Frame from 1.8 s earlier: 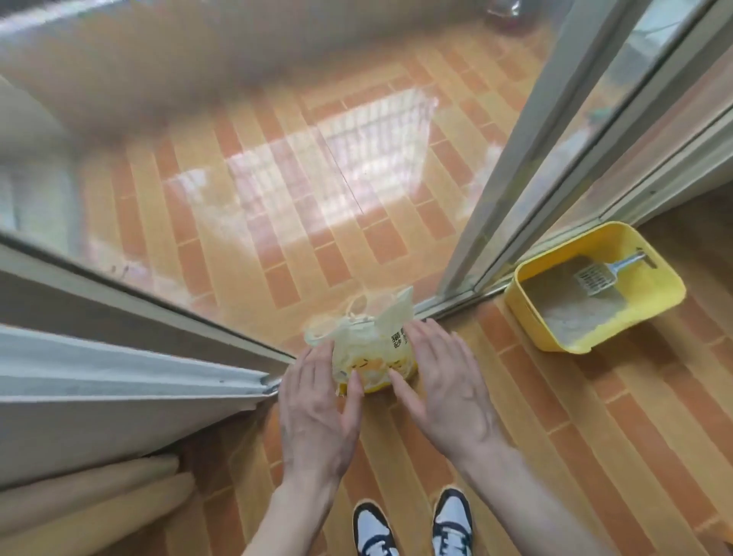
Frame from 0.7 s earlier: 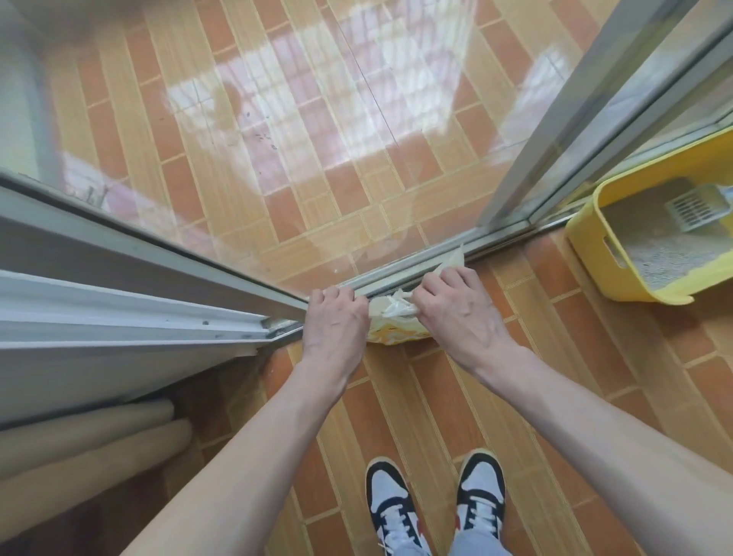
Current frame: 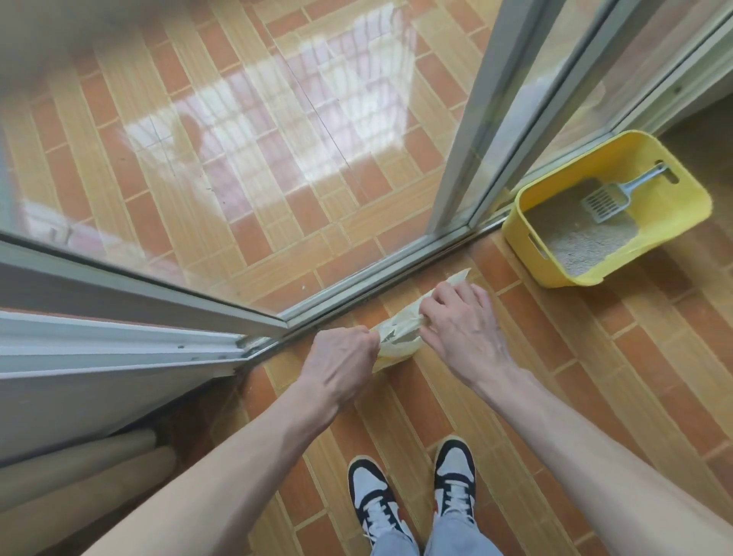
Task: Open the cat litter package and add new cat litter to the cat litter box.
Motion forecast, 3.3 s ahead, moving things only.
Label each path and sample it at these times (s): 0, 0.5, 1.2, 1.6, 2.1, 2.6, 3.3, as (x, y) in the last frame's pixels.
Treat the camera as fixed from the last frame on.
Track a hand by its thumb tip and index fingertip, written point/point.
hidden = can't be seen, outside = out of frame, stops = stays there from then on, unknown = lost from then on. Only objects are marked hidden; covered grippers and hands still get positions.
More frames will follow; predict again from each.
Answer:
white and yellow cat litter bag: (401, 329) (488, 334) (627, 358) (731, 368) outside outside outside
left hand: (361, 339)/(361, 358) (435, 369)/(443, 389) (603, 427)/(589, 418) (663, 418)/(667, 435) outside (697, 354)/(687, 359) (682, 319)/(696, 333)
right hand: (424, 327)/(429, 320) (487, 337)/(476, 387) (613, 384)/(606, 403) outside/(717, 410) outside outside outside

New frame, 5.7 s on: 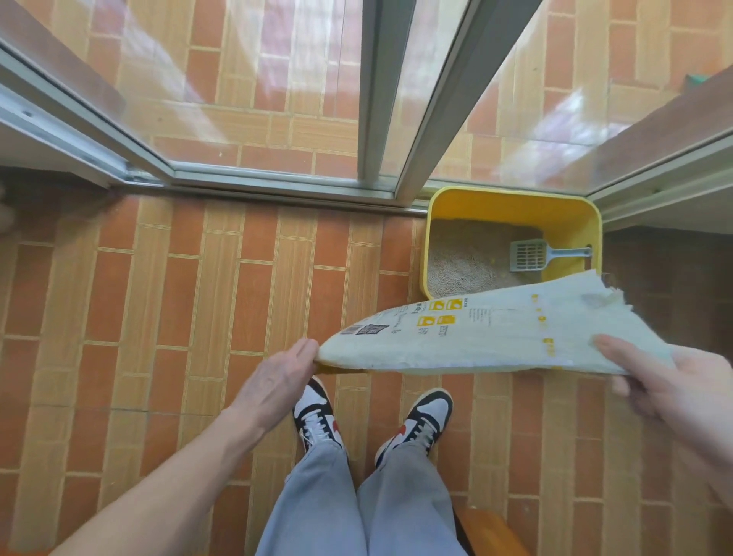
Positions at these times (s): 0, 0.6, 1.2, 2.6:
white and yellow cat litter bag: hidden (412, 315) (408, 294) (462, 252)

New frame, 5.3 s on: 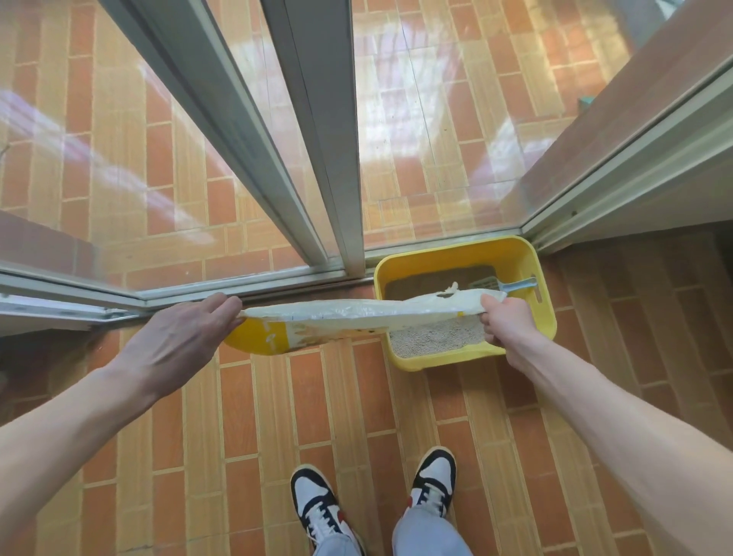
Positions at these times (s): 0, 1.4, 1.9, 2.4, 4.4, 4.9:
white and yellow cat litter bag: (361, 318) (450, 319) (422, 331) (414, 319) (373, 353) (428, 347)
left hand: (240, 315)/(224, 322) (345, 309)/(329, 314) unknown
right hand: (484, 305)/(480, 312) (580, 318)/(569, 326) (562, 326)/(556, 341) (546, 306)/(535, 314) (512, 333)/(503, 346) (558, 338)/(549, 349)

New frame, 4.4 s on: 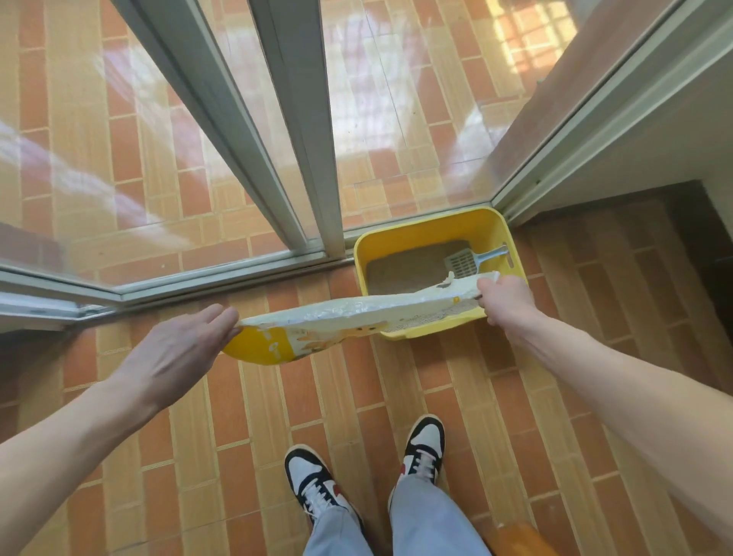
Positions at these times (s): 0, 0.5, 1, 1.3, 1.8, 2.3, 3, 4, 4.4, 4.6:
white and yellow cat litter bag: (357, 316) (409, 300) (420, 277) (421, 259) (434, 254) (442, 289) (433, 291) (429, 287) (396, 275) (379, 276)
right hand: (486, 285)/(478, 297) (527, 287)/(520, 300) (538, 256)/(530, 275) (535, 227)/(528, 246) (555, 224)/(547, 247) (569, 265)/(568, 291) (557, 279)/(559, 294) (546, 250)/(548, 276) (511, 223)/(517, 247) (494, 223)/(506, 244)

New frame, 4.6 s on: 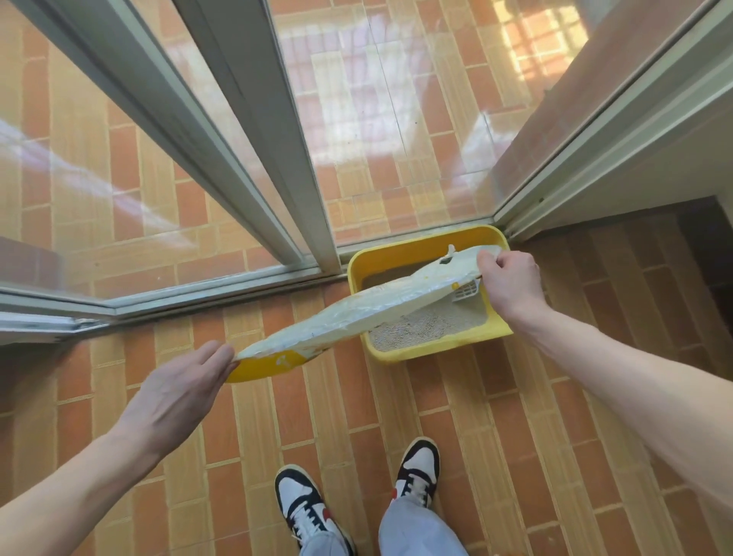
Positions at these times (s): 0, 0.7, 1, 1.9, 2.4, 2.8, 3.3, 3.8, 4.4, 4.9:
white and yellow cat litter bag: (361, 314) (355, 349) (346, 363) (354, 354) (321, 365) (288, 374) (213, 405) (120, 409) (115, 364) (121, 353)
left hand: (232, 362)/(221, 372) (228, 386)/(213, 395) (227, 397)/(216, 411) (288, 417)/(288, 368) (300, 390)/(300, 396) (245, 402)/(245, 414) (113, 439)/(113, 458) outside outside/(7, 383) (23, 364)/(31, 360)
right hand: (488, 256)/(499, 282) (481, 310)/(487, 327) (448, 323)/(456, 351) (344, 362)/(323, 416) (290, 384)/(310, 428) (346, 360)/(347, 294) (286, 356)/(288, 355) (172, 400)/(181, 397) (150, 347)/(157, 351) (145, 330)/(161, 333)

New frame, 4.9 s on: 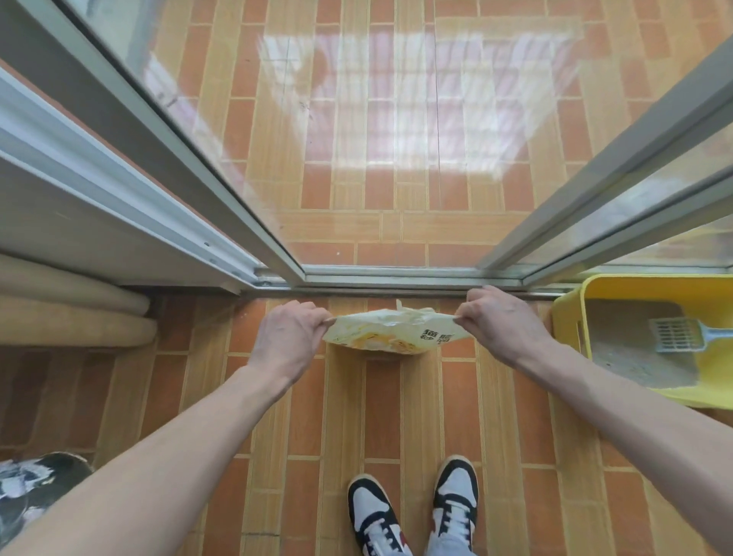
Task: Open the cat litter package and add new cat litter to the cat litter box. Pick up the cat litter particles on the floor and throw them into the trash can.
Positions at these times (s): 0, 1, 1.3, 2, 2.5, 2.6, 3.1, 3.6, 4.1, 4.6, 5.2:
white and yellow cat litter bag: (393, 329) (391, 282) (411, 282) stops
left hand: (332, 319)/(330, 316) (327, 237)/(326, 244) (336, 256)/(323, 230) unknown
right hand: (455, 314)/(460, 320) (473, 244)/(473, 241) (469, 250)/(478, 224) unknown

